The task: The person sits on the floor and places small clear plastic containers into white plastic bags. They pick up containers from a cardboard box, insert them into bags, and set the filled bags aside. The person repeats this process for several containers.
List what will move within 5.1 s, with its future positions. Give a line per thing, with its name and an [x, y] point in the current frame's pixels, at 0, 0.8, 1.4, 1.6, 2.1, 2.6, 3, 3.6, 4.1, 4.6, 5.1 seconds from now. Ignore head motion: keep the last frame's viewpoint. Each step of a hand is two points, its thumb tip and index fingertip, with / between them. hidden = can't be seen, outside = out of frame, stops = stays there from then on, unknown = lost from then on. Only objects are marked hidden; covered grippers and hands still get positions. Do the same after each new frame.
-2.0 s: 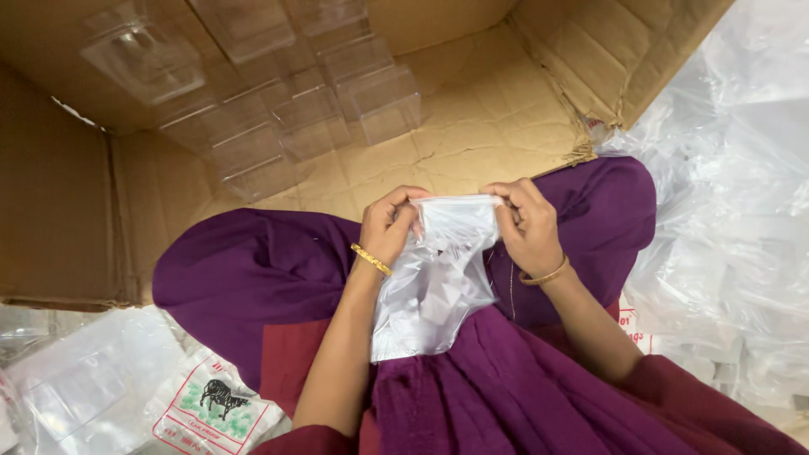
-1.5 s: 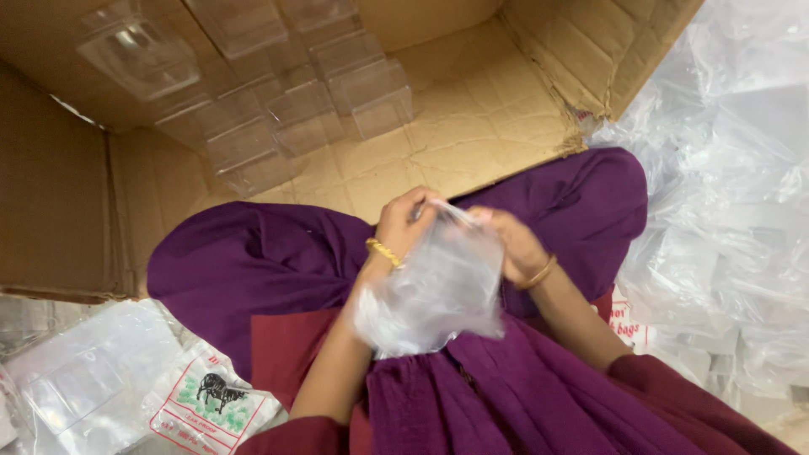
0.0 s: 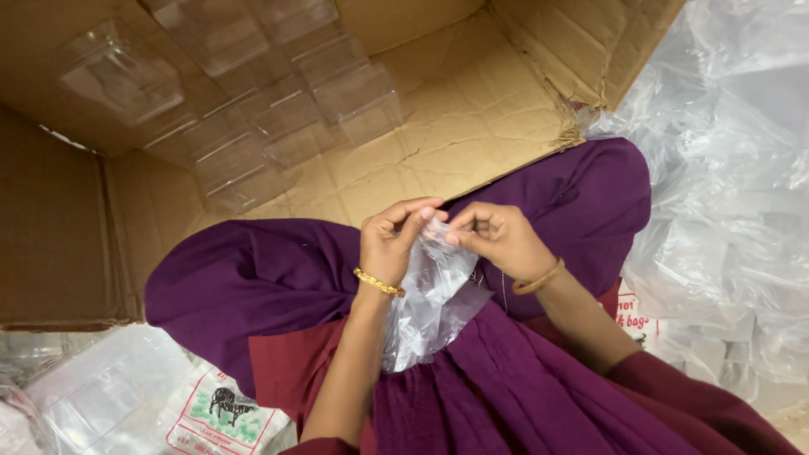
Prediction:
clear plastic bag: [436, 265] [439, 264] [393, 152] [433, 199] [462, 251] hidden hidden hidden hidden hidden hidden
clear plastic bag: hidden hidden hidden hidden hidden hidden hidden [476, 230] [455, 258] [433, 258] [387, 263]
clear plastic bag: [411, 326] [411, 334] [374, 250] [385, 295] [403, 316] [425, 293] [437, 296] [414, 308] [414, 316] [413, 316] [401, 322]
small clear plastic container: [364, 106] [364, 106] [371, 106] [432, 195] [464, 246] hidden hidden hidden hidden hidden hidden
left hand: [431, 211]/[437, 202] [426, 215]/[431, 235] [335, 127]/[331, 102] [381, 185]/[389, 176] [416, 187]/[419, 185] [421, 175]/[439, 171] [438, 188]/[465, 181] [433, 277]/[445, 257] [448, 226]/[450, 211] [424, 212]/[429, 216] [332, 225]/[351, 241]
right hand: [452, 238]/[449, 225] [462, 229]/[456, 236] [415, 97]/[393, 73] [476, 169]/[465, 157] [497, 203]/[469, 212] outside [490, 243]/[463, 200] [561, 184]/[562, 161] [466, 236]/[468, 227] [456, 216]/[444, 206] [417, 220]/[409, 235]

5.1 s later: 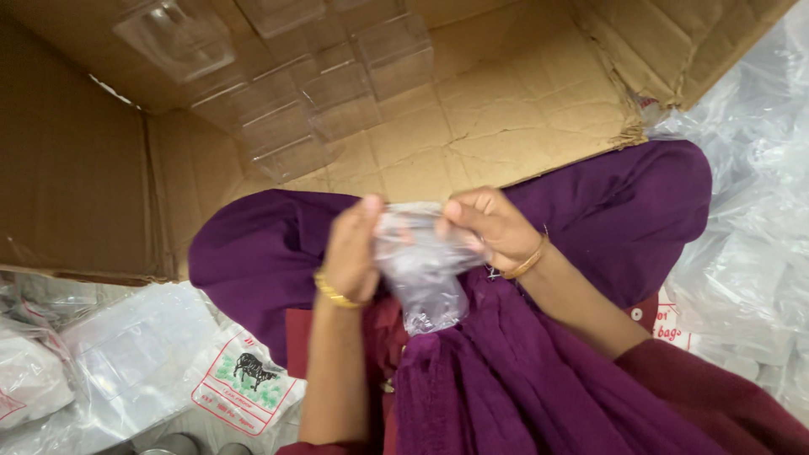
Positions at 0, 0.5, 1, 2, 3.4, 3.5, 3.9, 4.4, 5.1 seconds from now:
clear plastic bag: [423, 246] [322, 210] [458, 263] [696, 184] hidden hidden hidden hidden hidden
clear plastic bag: [434, 307] hidden hidden [500, 282] [407, 155] [404, 166] [469, 217] [471, 255] hidden
small clear plastic container: [288, 147] [287, 150] [450, 193] [705, 193] hidden hidden hidden hidden hidden
small clear plastic container: [341, 105] [341, 105] [341, 105] [341, 105] [381, 98] [375, 109] [477, 198] [488, 246] hidden
left hand: [372, 202]/[389, 220] [255, 160]/[251, 160] [405, 180]/[408, 161] [529, 197]/[531, 188] [356, 155]/[349, 159] [349, 157]/[338, 149] [427, 183]/[435, 175] [445, 179]/[447, 176] [209, 254]/[208, 239]
right hand: [459, 206]/[448, 220] [307, 146]/[299, 113] [501, 183]/[491, 157] [753, 184]/[732, 155] [398, 100]/[371, 76] [404, 109]/[380, 89] [517, 193]/[504, 168] [521, 196]/[505, 189] [698, 129]/[693, 117]

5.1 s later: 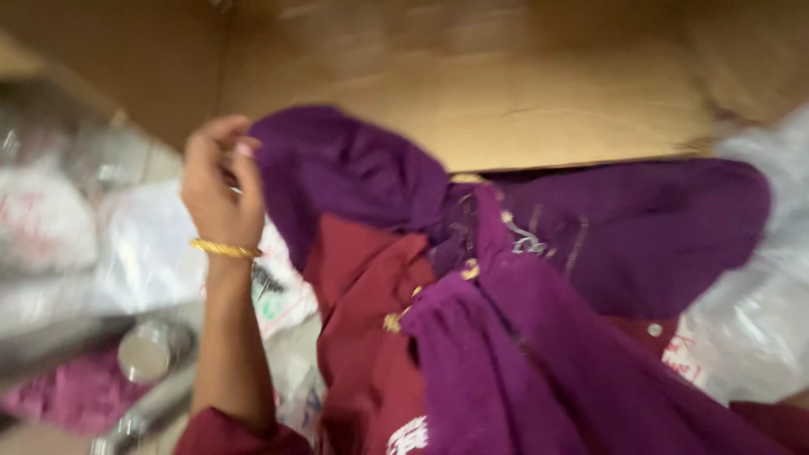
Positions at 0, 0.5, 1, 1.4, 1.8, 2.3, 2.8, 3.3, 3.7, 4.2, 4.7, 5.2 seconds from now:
stack of white plastic bags: hidden hidden hidden hidden hidden hidden [259, 247] [369, 267] [340, 281] [339, 238] [339, 224] [339, 229]
white packet with cow print: [278, 288] [271, 278] [255, 276] [256, 275] [258, 274] [254, 275] [255, 283] [232, 273] stops
left hand: [250, 150]/[253, 135] [287, 260]/[290, 250] [278, 248]/[274, 243] [279, 242]/[267, 248] [280, 240]/[266, 240] [279, 239]/[261, 236] [256, 241]/[243, 237] [254, 302]/[284, 229] [261, 298]/[278, 272] [327, 190]/[324, 177] [325, 172]/[319, 147] [330, 157]/[323, 150]

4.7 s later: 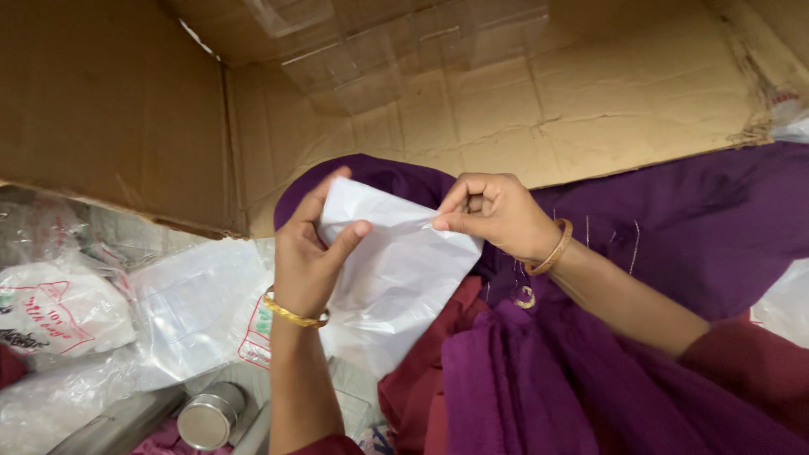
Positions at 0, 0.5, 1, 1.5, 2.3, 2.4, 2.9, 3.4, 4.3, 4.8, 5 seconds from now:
clear plastic bag: hidden [417, 249] [426, 247] [388, 154] [528, 238] [523, 225] [499, 263] hidden hidden hidden hidden
stack of white plastic bags: [392, 272] [394, 278] [401, 297] [259, 228] [384, 232] [384, 230] [395, 226] [333, 198] [298, 155] [346, 217] [429, 247]
small clear plastic container: [364, 80] [364, 80] [364, 80] [371, 80] [548, 200] [535, 220] [516, 273] hidden hidden hidden hidden
small clear plastic container: hidden hidden hidden hidden hidden hidden hidden hidden [360, 42] [445, 109] [548, 205]
left hand: [373, 224]/[359, 197] [375, 207]/[364, 200] [397, 209]/[412, 220] [333, 106]/[322, 110] [504, 157]/[506, 158] [496, 156]/[496, 154] [541, 164]/[537, 166] [413, 111]/[410, 105] [352, 20]/outside [435, 124]/[415, 113] [532, 187]/[527, 187]
right hand: [439, 226]/[441, 220] [443, 215]/[433, 212] [467, 182]/[452, 188] [419, 69]/[397, 49] [604, 163]/[599, 151] [592, 163]/[590, 154] [576, 227]/[539, 224] outside [604, 126]/[612, 91] [558, 221]/[575, 128] [574, 239]/[599, 143]

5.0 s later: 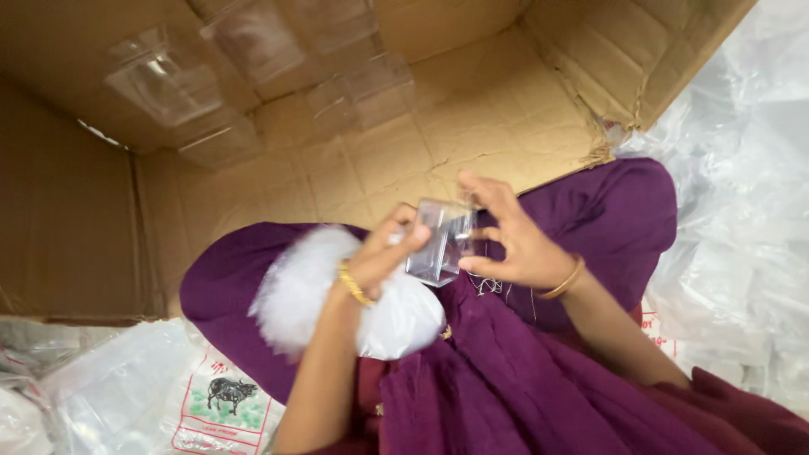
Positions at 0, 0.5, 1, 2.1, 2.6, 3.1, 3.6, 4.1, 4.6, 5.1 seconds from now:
clear plastic bag: hidden hidden hidden hidden [441, 291] [457, 295] [465, 265] [466, 247] [585, 280] hidden
stack of white plastic bags: [341, 297] [362, 294] [361, 294] [360, 302] [371, 303] [362, 307] [338, 267] [345, 258] [409, 257] [426, 260]
small clear plastic container: [440, 240] [459, 246] [458, 249] [480, 230] [480, 230] [480, 230] [470, 232] [461, 230] [574, 257] hidden
left hand: [423, 227]/[424, 226] [430, 213]/[442, 238] [437, 221]/[465, 230] [420, 227]/[428, 222] [446, 243]/[440, 242] [448, 243]/[448, 264] [430, 205]/[424, 195] [417, 200]/[415, 199] [491, 219]/[489, 219] [476, 219]/[479, 210]
right hand: [468, 267]/[467, 182] [482, 299]/[499, 198] [471, 300]/[481, 208] [445, 272]/[440, 268] [463, 261]/[460, 254] [490, 247]/[481, 250] [512, 205]/[502, 195] [494, 197]/[490, 188] [603, 239]/[578, 223] unknown

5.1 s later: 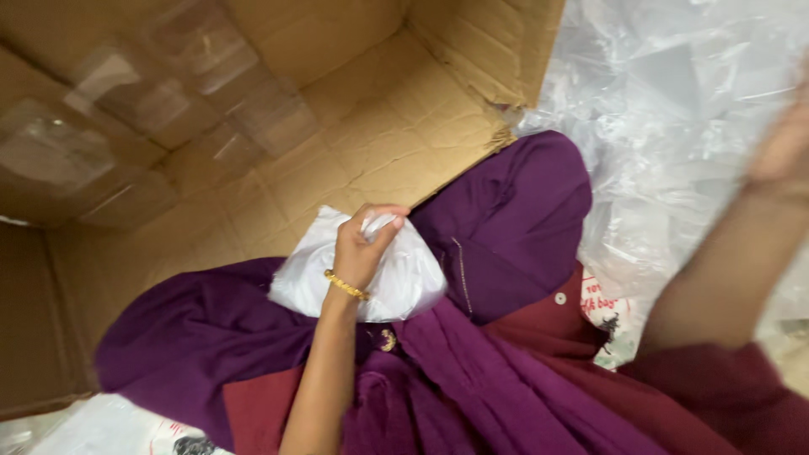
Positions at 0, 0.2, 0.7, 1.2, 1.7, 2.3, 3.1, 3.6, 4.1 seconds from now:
clear plastic bag: hidden hidden [392, 252] [387, 243] [366, 262] [350, 176] [393, 289] hidden hidden
stack of white plastic bags: [360, 272] [375, 266] [360, 272] [356, 274] [338, 278] [321, 224] [309, 253] [279, 262] [183, 246]
small clear plastic container: [276, 118] [276, 118] [276, 118] [276, 118] [276, 118] [290, 116] [396, 270] hidden hidden
small clear plastic container: [130, 200] [130, 200] [130, 200] [130, 200] [130, 200] [130, 200] [130, 200] [130, 200] [145, 205]
left hand: [400, 221]/[403, 212] [394, 207]/[393, 204] [387, 196]/[387, 194] [381, 207]/[375, 188] [345, 194]/[353, 207] [277, 148]/[264, 122] [378, 198]/[383, 198] [249, 200]/[250, 193] [136, 207]/[66, 196]

